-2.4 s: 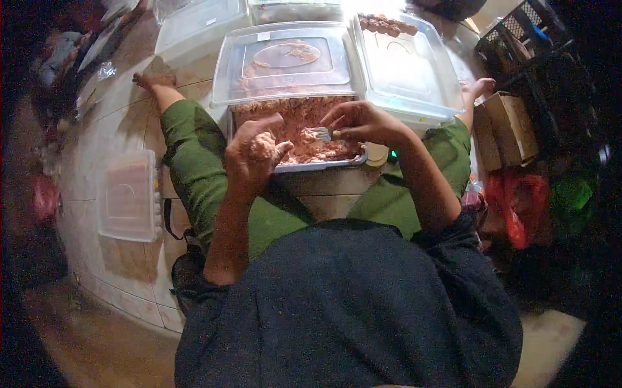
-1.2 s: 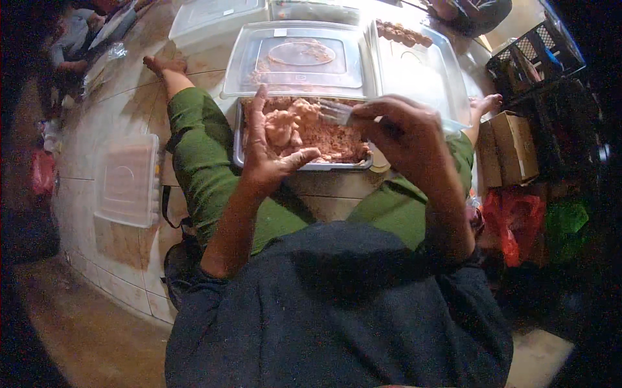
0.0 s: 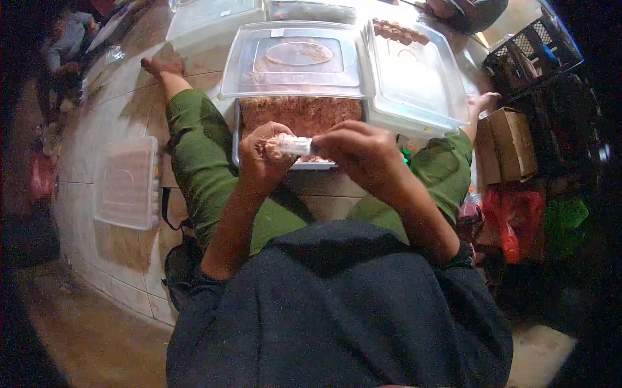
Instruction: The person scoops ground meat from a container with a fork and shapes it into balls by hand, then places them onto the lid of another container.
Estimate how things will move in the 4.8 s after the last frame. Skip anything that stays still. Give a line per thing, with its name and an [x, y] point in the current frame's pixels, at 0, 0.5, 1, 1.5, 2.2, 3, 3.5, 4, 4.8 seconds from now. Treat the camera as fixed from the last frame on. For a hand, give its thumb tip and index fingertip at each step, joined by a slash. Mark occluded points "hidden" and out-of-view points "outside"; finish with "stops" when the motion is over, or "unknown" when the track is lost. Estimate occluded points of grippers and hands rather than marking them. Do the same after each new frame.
metal fork: [307, 146] [330, 131] [303, 150] [329, 129] [309, 143] [332, 131] [344, 125] [330, 143] [311, 155]
ground meat ball: [276, 147] [290, 134] [285, 148] [283, 136] [280, 149] [270, 149] [280, 147] [290, 152] [285, 147]
left hand: [300, 148]/[291, 140] [312, 155]/[255, 93] [309, 156]/[300, 144] [312, 158]/[262, 96] [304, 154]/[294, 144] [292, 152]/[284, 127] [302, 150]/[275, 104] [311, 152]/[303, 150] [306, 150]/[282, 118]
right hand: [329, 147]/[322, 141] [346, 139]/[339, 135] [324, 157]/[316, 146] [345, 138]/[337, 131] [330, 150]/[321, 138] [325, 132]/[324, 129] [353, 127]/[347, 118] [353, 149]/[348, 140] [325, 164]/[324, 160]

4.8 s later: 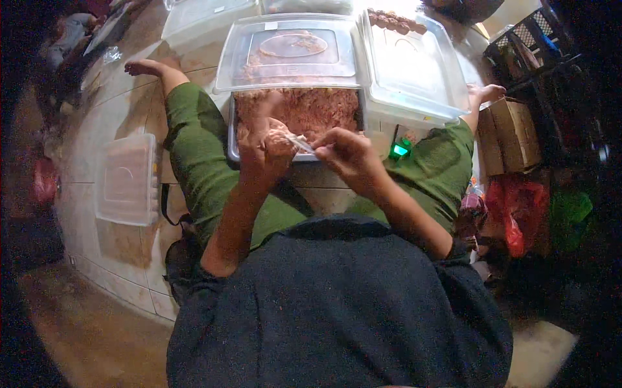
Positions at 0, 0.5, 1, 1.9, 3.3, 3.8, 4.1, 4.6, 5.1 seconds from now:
metal fork: [306, 146] [304, 136] [320, 134] [309, 140] [343, 122] stops
ground meat ball: [277, 139] [272, 143] [284, 133] [275, 144] [376, 131] [390, 140] [387, 140] [381, 141] [381, 141]
left hand: [299, 141]/[274, 110] [291, 142]/[283, 134] [306, 147]/[256, 92] [298, 148]/[290, 127] [324, 174]/[301, 108] [264, 121]/[254, 106] [259, 123]/[251, 109] [247, 123]/[241, 113] [254, 126]/[250, 117]
right hand: [318, 154]/[318, 151] [319, 143]/[320, 137] [332, 137]/[329, 136] [330, 141]/[327, 136] [369, 139]/[367, 118] [390, 140]/[387, 128] [369, 146]/[375, 124] [541, 267]/[505, 249] [521, 334]/[502, 317]

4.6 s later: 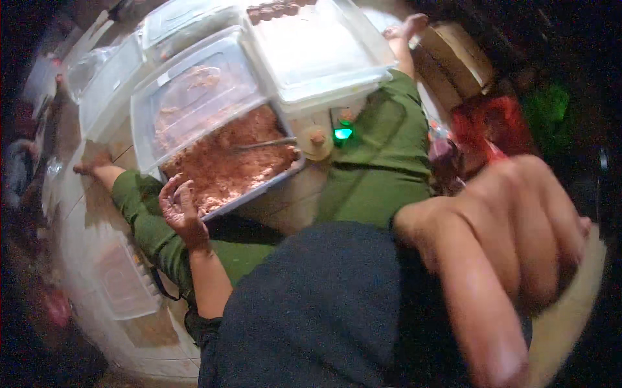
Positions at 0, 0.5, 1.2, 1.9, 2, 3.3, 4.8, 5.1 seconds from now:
ground meat ball: [345, 114] [345, 114] [345, 114] [348, 120] [336, 121] [298, 8] stops
left hand: [183, 188]/[174, 180] [191, 188]/[183, 179] [185, 183]/[180, 185] [135, 201]/[129, 197] [136, 204]/[130, 200] [139, 197]/[133, 196] [165, 185]/[159, 181] [167, 185]/[160, 183]
right hand: [531, 269]/[478, 263] [523, 326]/[495, 317] [530, 161]/[514, 163] [342, 120]/[344, 125] [341, 134]/[332, 126] [346, 52]/[361, 48] [333, 123]/[335, 110] [359, 115]/[361, 99]

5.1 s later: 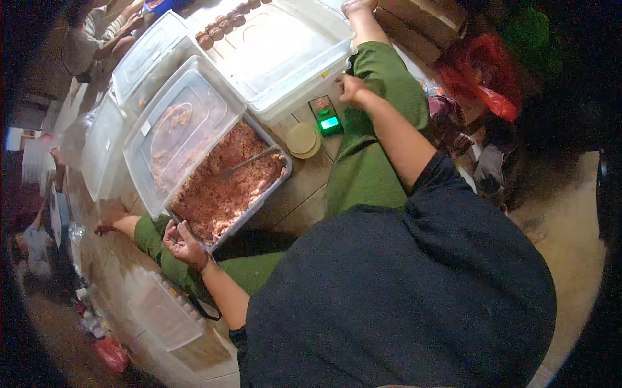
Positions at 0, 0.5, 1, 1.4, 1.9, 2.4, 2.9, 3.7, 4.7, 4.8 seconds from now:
metal fork: [248, 161] [248, 161] [248, 161] [248, 161] [245, 145] [242, 170] [237, 209] [236, 209] [234, 209] [236, 216]
ground meat ball: [323, 103] [322, 103] [279, 155] [229, 223] [208, 230] [209, 224] [220, 230] [221, 232] [224, 227] [221, 233]
left hand: [180, 225]/[173, 225] [177, 226]/[169, 222] [270, 217]/[237, 187] [245, 220]/[210, 194] [218, 217]/[207, 211] [227, 216]/[183, 205] [236, 220]/[227, 219] [237, 223]/[224, 211] [238, 218]/[224, 206] [236, 223]/[231, 215]
right hand: [337, 99]/[335, 83] [331, 112]/[319, 95] [311, 132]/[306, 123] [248, 175]/[226, 164] [240, 141]/[243, 139] [251, 168]/[253, 164] [250, 200]/[240, 197] [249, 206]/[235, 201] [244, 209]/[231, 204] [248, 210]/[237, 205]

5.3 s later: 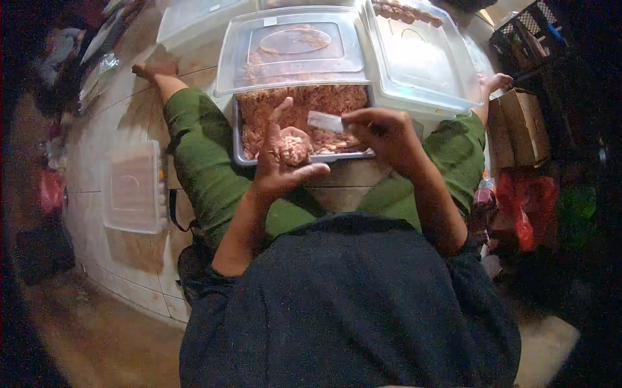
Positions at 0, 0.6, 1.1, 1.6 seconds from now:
metal fork: [335, 123] [349, 125] [360, 127] [360, 127]
ground meat ball: [293, 148] [356, 112] [419, 27] [419, 16]
left hand: [323, 160]/[291, 105] [327, 154]/[291, 88] [195, 106]/[184, 98] [195, 106]/[182, 102]
right hand: [352, 132]/[347, 119] [347, 123]/[347, 85] [413, 26]/[425, 19] [420, 43]/[424, 45]

